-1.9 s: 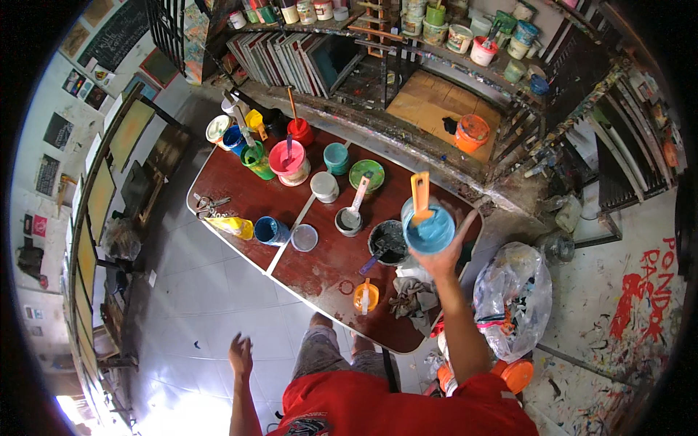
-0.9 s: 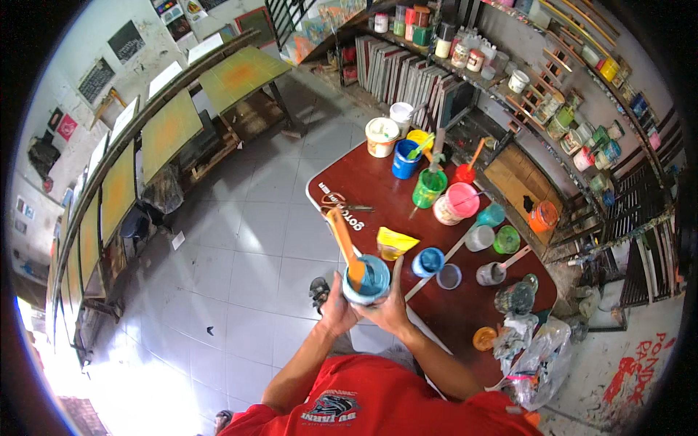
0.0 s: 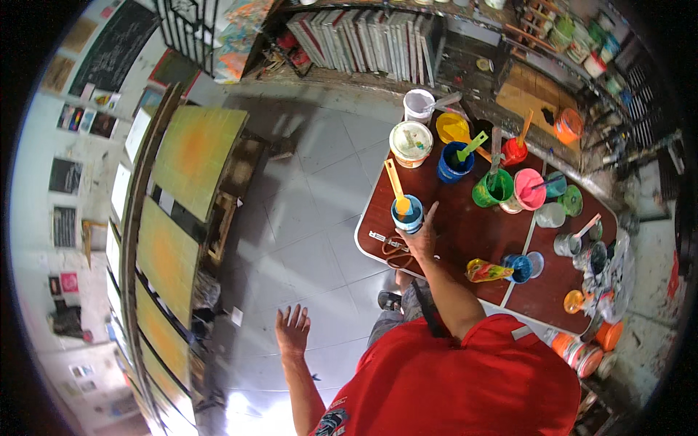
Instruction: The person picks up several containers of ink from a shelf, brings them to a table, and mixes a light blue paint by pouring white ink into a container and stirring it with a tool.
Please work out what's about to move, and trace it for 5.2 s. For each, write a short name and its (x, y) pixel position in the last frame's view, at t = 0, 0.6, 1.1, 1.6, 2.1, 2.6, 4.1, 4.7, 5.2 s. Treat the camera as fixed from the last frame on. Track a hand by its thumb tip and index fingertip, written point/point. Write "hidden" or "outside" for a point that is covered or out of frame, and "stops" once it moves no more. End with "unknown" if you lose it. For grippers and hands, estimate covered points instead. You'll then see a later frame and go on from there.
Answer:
white ink tub: (419, 107) (419, 107) (419, 109) (416, 101) (344, 106) (329, 192) (354, 289) (360, 248) (363, 216)
long metal palette knife: (442, 102) (442, 102) (442, 102) (437, 89) (368, 82) (310, 184) (396, 368) (389, 318) (419, 277)
left hand: (277, 312)/(288, 306) (360, 146)/(355, 139) (412, 134)/(414, 111) (420, 129)/(421, 111) (350, 144)/(353, 122) (345, 206)/(339, 173) (351, 245)/(363, 213) (342, 221)/(361, 189) (340, 207)/(363, 175)
right hand: (397, 230)/(438, 201) (434, 254)/(452, 233) (433, 281)/(442, 283) (428, 307)/(435, 306) (400, 180)/(456, 160) (379, 224)/(393, 221) (437, 323)/(438, 310) (411, 288)/(401, 296) (438, 274)/(437, 275)

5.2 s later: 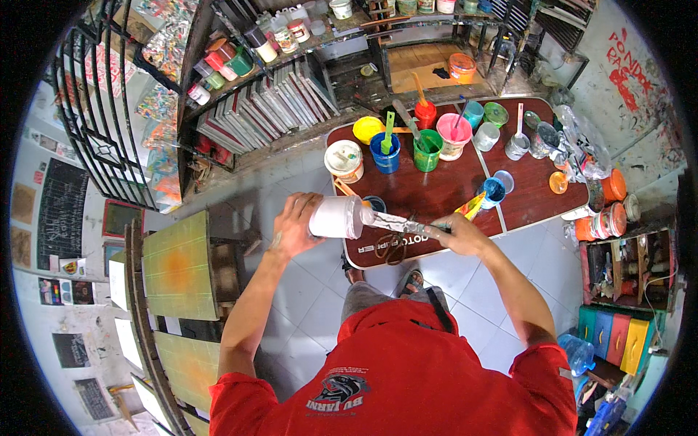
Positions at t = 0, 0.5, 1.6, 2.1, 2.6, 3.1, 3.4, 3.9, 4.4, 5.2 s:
white ink tub: (336, 218) (340, 212) (347, 211) (344, 212) (342, 212) (341, 212) (342, 210) (343, 209) (329, 206) (329, 203)
long metal palette knife: (404, 225) (412, 206) (382, 190) (380, 192) (372, 192) (380, 193) (386, 192) (388, 185) (375, 174) (381, 196)
left hand: (319, 235)/(320, 197) (330, 232)/(323, 197) (339, 232)/(328, 199) (337, 231)/(324, 201) (337, 234)/(321, 202) (335, 233)/(321, 201) (335, 231)/(322, 199) (335, 230)/(324, 198) (322, 225)/(312, 191) (322, 214)/(308, 181)
right hand: (427, 231)/(429, 235) (436, 207)/(450, 212) (406, 176)/(408, 173) (397, 179)/(401, 176) (388, 176)/(392, 174) (404, 178)/(409, 178) (417, 182)/(423, 182) (418, 184)/(435, 179) (411, 174)/(400, 156) (393, 195)/(402, 199)

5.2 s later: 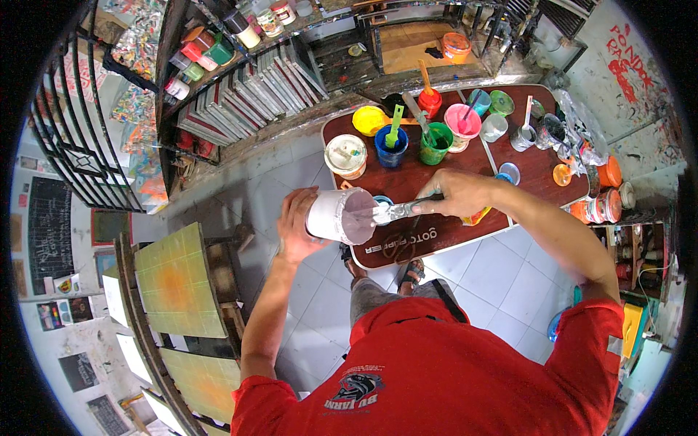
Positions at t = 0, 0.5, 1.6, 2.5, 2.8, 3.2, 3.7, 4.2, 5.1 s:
long metal palette knife: (401, 209) (400, 223) (409, 200) (384, 206) (383, 203) (379, 207) stops
left hand: (333, 226)/(317, 194) (329, 229)/(316, 194) (341, 232)/(330, 199) (340, 238)/(321, 207) (340, 237)/(320, 208) (339, 239)/(317, 210) (340, 240)/(315, 214) stops
right hand: (416, 211)/(423, 211) (422, 224)/(430, 237) (436, 196)/(451, 190) (405, 195)/(407, 196) (406, 194)/(409, 195) (401, 199)/(404, 200) (397, 201)/(400, 201) (399, 195)/(402, 196) (400, 204)/(405, 207)

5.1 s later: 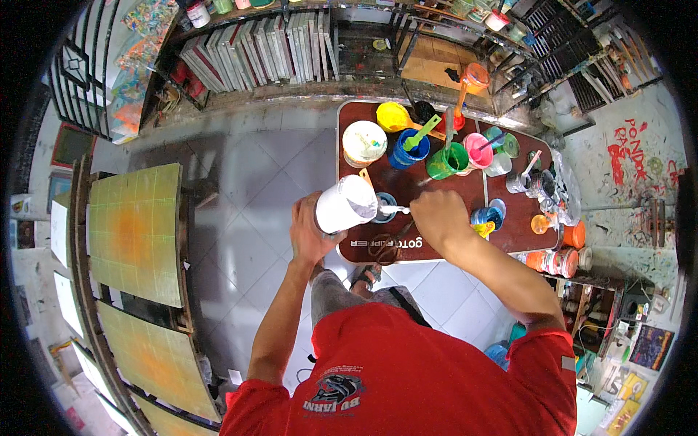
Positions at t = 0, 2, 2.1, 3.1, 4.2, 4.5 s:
white ink tub: (346, 204) (344, 207) (344, 207) (336, 215) (348, 210) (343, 213)
long metal palette knife: (399, 209) (430, 220) (429, 220) (416, 216) (426, 218) (421, 216)
left hand: (340, 229)/(322, 195) (343, 231)/(323, 201) (343, 231)/(323, 201) (337, 240)/(312, 210) (342, 233)/(325, 203) (340, 234)/(321, 205)
right hand: (423, 211)/(425, 214) (458, 233)/(469, 235) (458, 233)/(468, 236) (446, 230)/(456, 223) stops

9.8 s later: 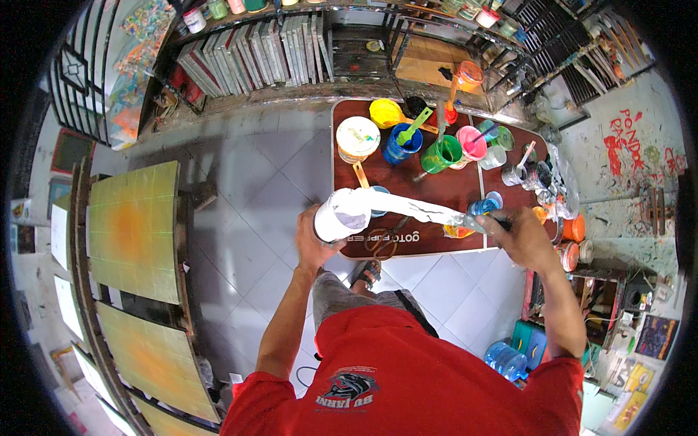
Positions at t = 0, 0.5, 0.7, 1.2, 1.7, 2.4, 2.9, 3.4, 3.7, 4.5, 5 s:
white ink tub: (341, 216) (355, 228) (358, 232) (360, 239) (356, 225) (343, 204) (347, 204) (341, 203) (336, 199) (329, 204) (325, 208)
long metal palette knife: (431, 213) (400, 209) (419, 213) (417, 245) (407, 247) (424, 217) (423, 205) (403, 195) (400, 196) stops
left hand: (343, 237)/(320, 207) (352, 242)/(337, 208) (350, 240)/(337, 208) (352, 245)/(341, 210) (349, 235)/(337, 202) (332, 224)/(323, 191) (337, 226)/(325, 192) (341, 225)/(317, 194) (341, 224)/(311, 193) (336, 227)/(301, 200) (334, 230)/(298, 204)
right hand: (482, 222)/(491, 231) (452, 228)/(448, 204) (442, 220)/(459, 208) (447, 245)/(451, 253) (437, 252)/(438, 268) (466, 225)/(470, 239) (458, 208)/(471, 216) (434, 194)/(440, 191) (435, 194)/(440, 195) (433, 196)/(437, 196) (433, 200)/(437, 198)

